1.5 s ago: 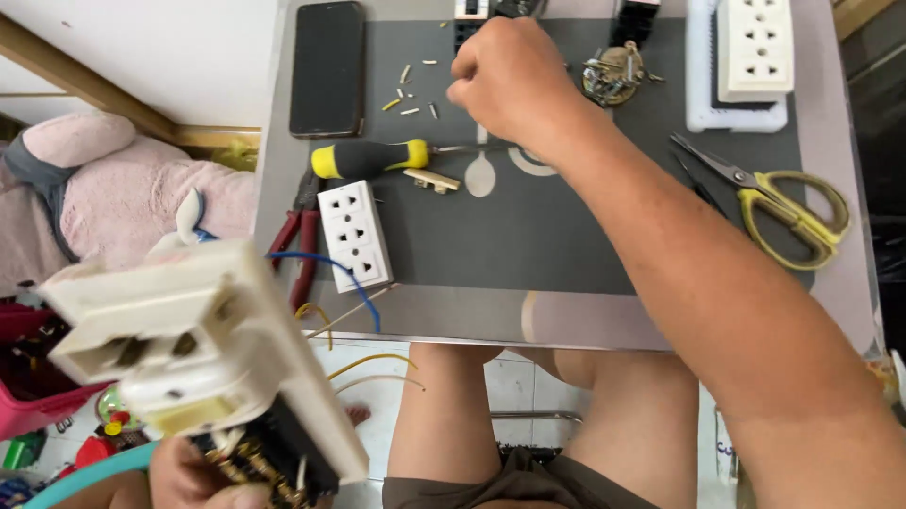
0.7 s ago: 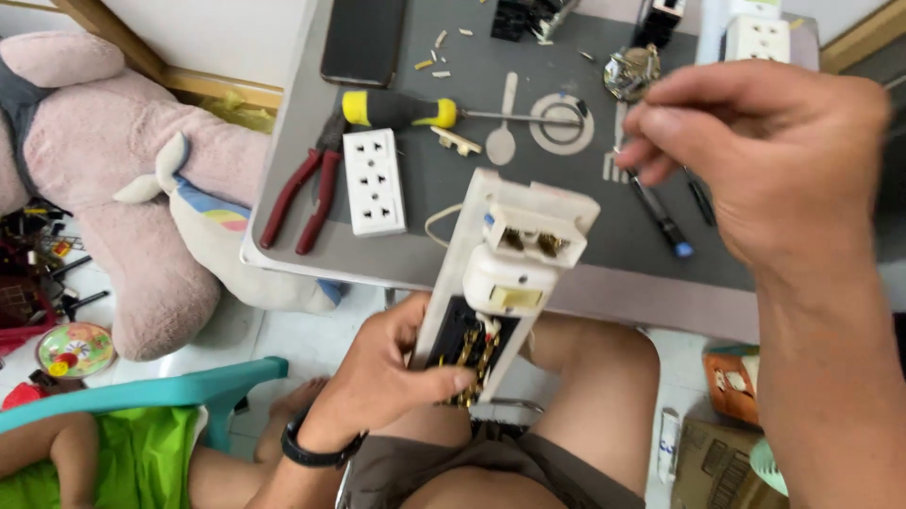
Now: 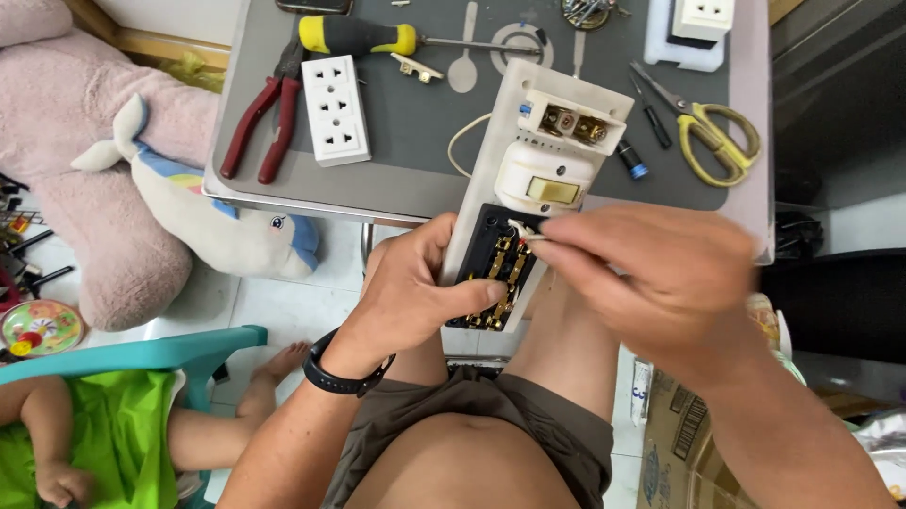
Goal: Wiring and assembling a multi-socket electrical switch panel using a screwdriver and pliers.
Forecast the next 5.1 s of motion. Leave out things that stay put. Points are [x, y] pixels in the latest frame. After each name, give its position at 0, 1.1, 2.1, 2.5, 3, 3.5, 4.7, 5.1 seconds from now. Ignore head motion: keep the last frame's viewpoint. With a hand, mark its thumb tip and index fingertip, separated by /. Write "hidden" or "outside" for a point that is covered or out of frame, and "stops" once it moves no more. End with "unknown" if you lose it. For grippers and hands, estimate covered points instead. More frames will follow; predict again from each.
white switch panel with wires: [531, 205] [549, 206] [538, 152] [533, 150] [528, 152] [525, 155] stops
black precision screwdriver with blue cap: [624, 153] [624, 153] [688, 96] [713, 83] [610, 91] [577, 109] [578, 88] [581, 97]
small silver screw: [532, 238] [525, 213] [525, 128] [521, 127] [519, 128] [517, 130] stops
left hand: [499, 289]/[486, 261] [540, 273]/[523, 261] [521, 182]/[514, 181] [520, 183]/[517, 177] [518, 185]/[516, 177] [517, 185]/[508, 182] stops
right hand: [533, 235]/[539, 241] [543, 219]/[536, 208] [705, 136]/[729, 114] [742, 59]/[763, 37] [644, 58]/[652, 37] [595, 66]/[596, 45] [582, 47]/[639, 73] [586, 66]/[656, 96]

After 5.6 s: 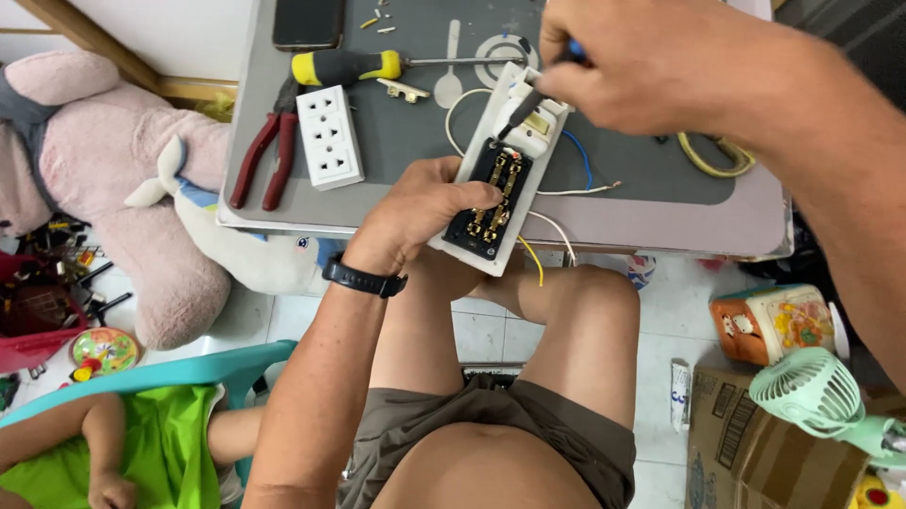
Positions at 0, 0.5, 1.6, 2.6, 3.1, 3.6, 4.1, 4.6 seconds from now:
white switch panel with wires: [507, 167] [507, 166] [511, 144] [505, 99] [510, 95] [512, 94] [513, 83] [375, 59]
black precision screwdriver with blue cap: [535, 96] [541, 96] [569, 91] [659, 298] [647, 288] [624, 256] [632, 241] [679, 211]
small silver screw: [494, 144] [492, 144] [486, 147] [470, 105] [488, 113] [495, 98] [493, 88] [522, 130]
left hand: [494, 195]/[488, 192] [495, 197]/[490, 190] [494, 210]/[488, 183] [510, 178]/[499, 152] [518, 182]/[500, 166] [522, 161]/[503, 162] [520, 149]/[501, 151] [405, 143]/[382, 130]
right hand: [551, 83]/[574, 76] [538, 76]/[585, 67] [581, 78]/[605, 77] [671, 300]/[695, 292] [610, 289]/[653, 261] [609, 244]/[645, 271] [611, 240]/[648, 238] [673, 230]/[665, 209]

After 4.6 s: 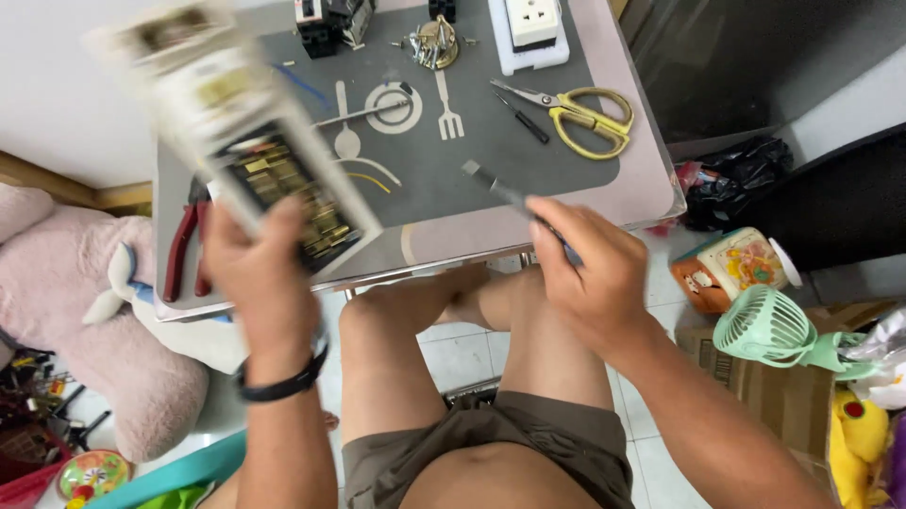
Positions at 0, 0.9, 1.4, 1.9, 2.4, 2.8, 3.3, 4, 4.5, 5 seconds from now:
white switch panel with wires: [248, 141] [494, 207] [459, 180] [474, 197] [418, 177] stops
black precision screwdriver with blue cap: [524, 206] hidden hidden [488, 134] stops
white three-socket cover: [242, 213] [242, 213] [242, 213] [248, 213] [244, 198] [247, 205] [382, 180] [418, 179] [418, 200] [421, 202]
small silver screw: [394, 169] [457, 217] [423, 187] [445, 213] [387, 176] [378, 175] hidden hidden hidden hidden
left hand: [295, 206]/[269, 201] [483, 255]/[476, 230] [258, 239]/[221, 233] [239, 198]/[225, 185] [270, 219]/[212, 179] [262, 227]/[193, 178] [398, 193]/[362, 145] [438, 191]/[395, 152] [365, 203]/[358, 179] [448, 221]/[408, 179]
right hand: [544, 220]/[531, 204] [511, 243]/[503, 207] [475, 204]/[471, 170] [497, 205]/[495, 159] [442, 172]/[440, 140] [458, 186]/[446, 172] [483, 249]/[478, 231] [467, 252]/[469, 229] [473, 247]/[477, 224] [509, 202]/[510, 184]

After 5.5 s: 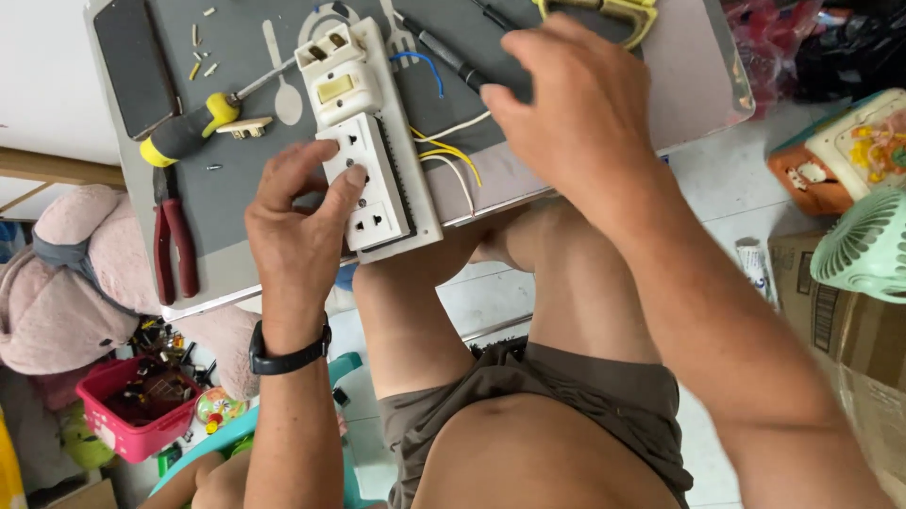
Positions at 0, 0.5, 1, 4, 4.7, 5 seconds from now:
black precision screwdriver with blue cap: [446, 57] outside [299, 146] [303, 140] [313, 194] [326, 195]
white three-socket cover: [364, 181] [355, 182] [348, 182] [339, 189] stops
left hand: [358, 174]/[338, 151] [354, 174]/[315, 140] [367, 202]/[325, 145] [334, 203]/[311, 156] [324, 199]/[315, 160] [327, 201]/[316, 163]
right hand: [496, 85]/[511, 48] [454, 3]/outside [294, 114]/[308, 133] [294, 136]/[313, 119] [299, 181]/[310, 172] [302, 158]/[337, 152]

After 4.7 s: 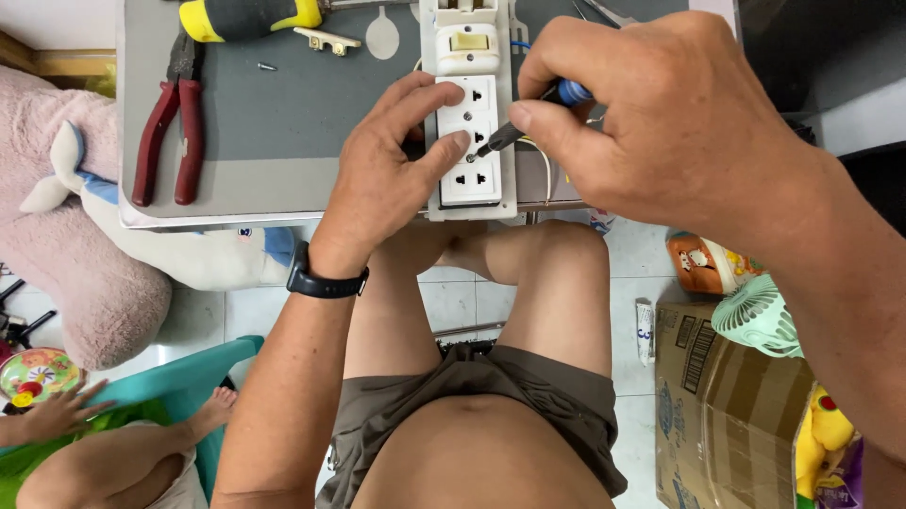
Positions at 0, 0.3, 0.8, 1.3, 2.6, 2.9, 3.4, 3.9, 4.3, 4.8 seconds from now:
black precision screwdriver with blue cap: [521, 124] [507, 133] [482, 145] [481, 150] [464, 143] [482, 117] [617, 95] [602, 62] hidden hidden
small cream fuse cover: [327, 41] [327, 41] [327, 41] [327, 41] [327, 41] [327, 41] [327, 41] [411, 4] outside outside
left hand: [461, 139]/[461, 99] [462, 143]/[462, 102] [457, 134]/[462, 109] [455, 132]/[462, 107] [452, 128]/[453, 100] [450, 122]/[454, 92] [421, 93]/[418, 59] [348, 41]/[341, 53] outside outside
right hand: [518, 107]/[546, 102] [505, 89]/[564, 94] [486, 93]/[556, 80] [483, 120]/[560, 96] [459, 109]/[432, 104] [463, 95]/[459, 78] [648, 96]/[656, 81] [623, 58]/[629, 45] outside outside

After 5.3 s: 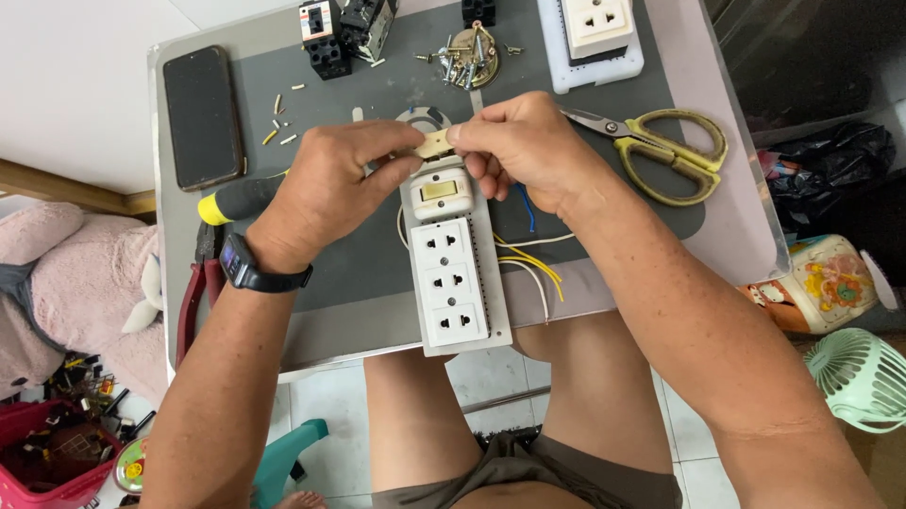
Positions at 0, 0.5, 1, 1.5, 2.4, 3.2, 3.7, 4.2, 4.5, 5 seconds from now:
white switch panel with wires: [453, 239] [453, 239] [453, 239] [454, 243] [391, 203] [408, 209] [386, 187] [405, 211] [352, 249] [372, 233]
small cream fuse cover: [435, 144] [443, 151] [434, 157] [438, 174] hidden hidden hidden hidden hidden hidden
left hand: [416, 161]/[423, 143] [423, 169]/[429, 149] [397, 188]/[401, 127] [502, 292]/[422, 213] [321, 297]/[367, 266] [325, 307]/[348, 307] [316, 281]/[354, 267] [328, 298]/[367, 281] [295, 342]/[353, 314] [307, 324]/[374, 292]
right hand: [450, 140]/[463, 160] [459, 146]/[455, 140] [455, 149]/[452, 149] [591, 420]/[613, 430] [457, 439]/[460, 425] [396, 455]/[355, 491] [319, 500]/outside [370, 377]/[346, 367] [441, 378]/[410, 384] [553, 168]/[525, 161]

